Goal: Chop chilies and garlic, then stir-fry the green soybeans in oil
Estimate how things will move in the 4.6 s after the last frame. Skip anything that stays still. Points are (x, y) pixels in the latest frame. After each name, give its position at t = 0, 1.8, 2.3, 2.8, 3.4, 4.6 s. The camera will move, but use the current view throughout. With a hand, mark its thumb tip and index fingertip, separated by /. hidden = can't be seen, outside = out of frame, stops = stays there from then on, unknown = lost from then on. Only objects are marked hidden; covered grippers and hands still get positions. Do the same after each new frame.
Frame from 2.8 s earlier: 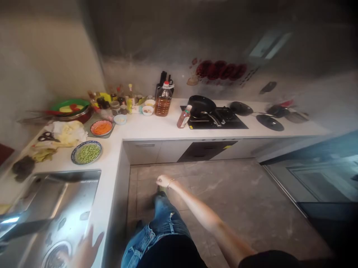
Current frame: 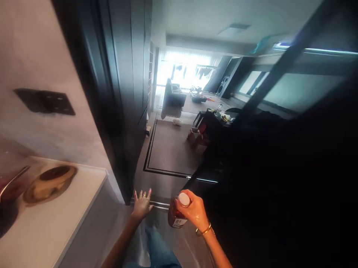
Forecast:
red chili sauce bottle: (178, 212) (170, 86) (171, 74) (160, 78) (161, 86) hidden
dark refrigerator door: (124, 93) (131, 83) (149, 81) (173, 78) (173, 75) (144, 87)
left hand: (158, 205)/(154, 190) (149, 118)/(147, 118) unknown
right hand: (178, 198)/(180, 199) (166, 90)/(166, 90) (167, 73)/(166, 74) (157, 70)/(155, 71) (158, 83)/(155, 82) unknown

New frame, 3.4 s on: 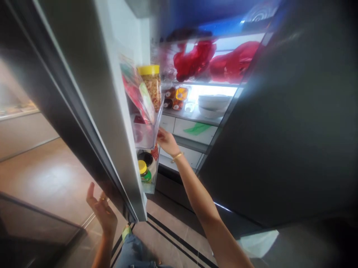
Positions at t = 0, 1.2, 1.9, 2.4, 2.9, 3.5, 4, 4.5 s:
dark refrigerator door: (87, 119) (155, 126) hidden hidden hidden hidden hidden hidden
left hand: (97, 202)/(93, 184) (118, 186)/(127, 180) (70, 168)/(70, 168) (52, 156)/(53, 156) (45, 143)/(47, 144) (51, 126)/(53, 126) (42, 130)/(46, 131) (44, 120)/(52, 120)

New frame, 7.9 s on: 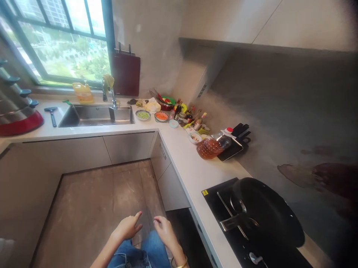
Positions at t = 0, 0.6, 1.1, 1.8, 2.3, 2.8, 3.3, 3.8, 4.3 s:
clear zip bag of meat: hidden (173, 108) (176, 104) (192, 156) hidden hidden hidden hidden hidden
left hand: (139, 226)/(141, 212) (148, 156)/(148, 155) (150, 130)/(149, 133) (184, 150)/(186, 153) outside unknown
right hand: (155, 220)/(153, 219) (175, 117)/(176, 119) (180, 101)/(179, 104) (196, 177)/(196, 171) unknown

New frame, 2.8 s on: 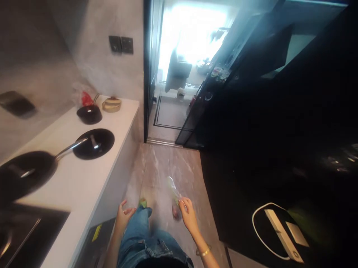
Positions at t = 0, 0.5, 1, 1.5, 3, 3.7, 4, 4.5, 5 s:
clear zip bag of meat: (175, 199) (187, 137) (178, 93) (183, 90) (169, 87) (166, 86) (165, 87) (167, 90) (165, 94)
dark-fronted freezer drawer: hidden hidden (148, 110) (148, 110) (155, 108) (163, 104) (167, 103) (169, 98) (169, 97)
left hand: (137, 206)/(126, 200) (164, 125)/(162, 121) (158, 110)/(156, 111) (166, 93)/(164, 93) (157, 100)/(157, 101) (167, 101)/(166, 102) (170, 101)/(170, 102) (167, 99)/(167, 100) (164, 100)/(163, 100)
right hand: (178, 200)/(176, 203) (191, 136)/(189, 141) (181, 94)/(180, 98) (183, 90)/(182, 93) (171, 86)/(172, 88) (167, 84)/(169, 85) (167, 86)/(168, 87) (168, 88)/(170, 90) (169, 94)/(168, 96)

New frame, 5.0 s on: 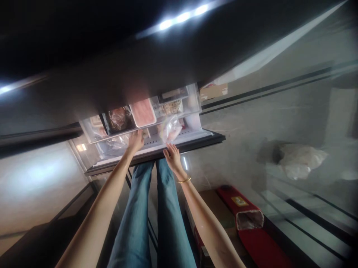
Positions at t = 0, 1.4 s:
dark-fronted freezer drawer: (156, 152) (132, 128)
clear inner freezer tray with food: (142, 115) (126, 111)
left hand: (142, 138)/(143, 131) (118, 190)/(115, 179)
right hand: (166, 150)/(164, 147) (169, 162)/(167, 155)

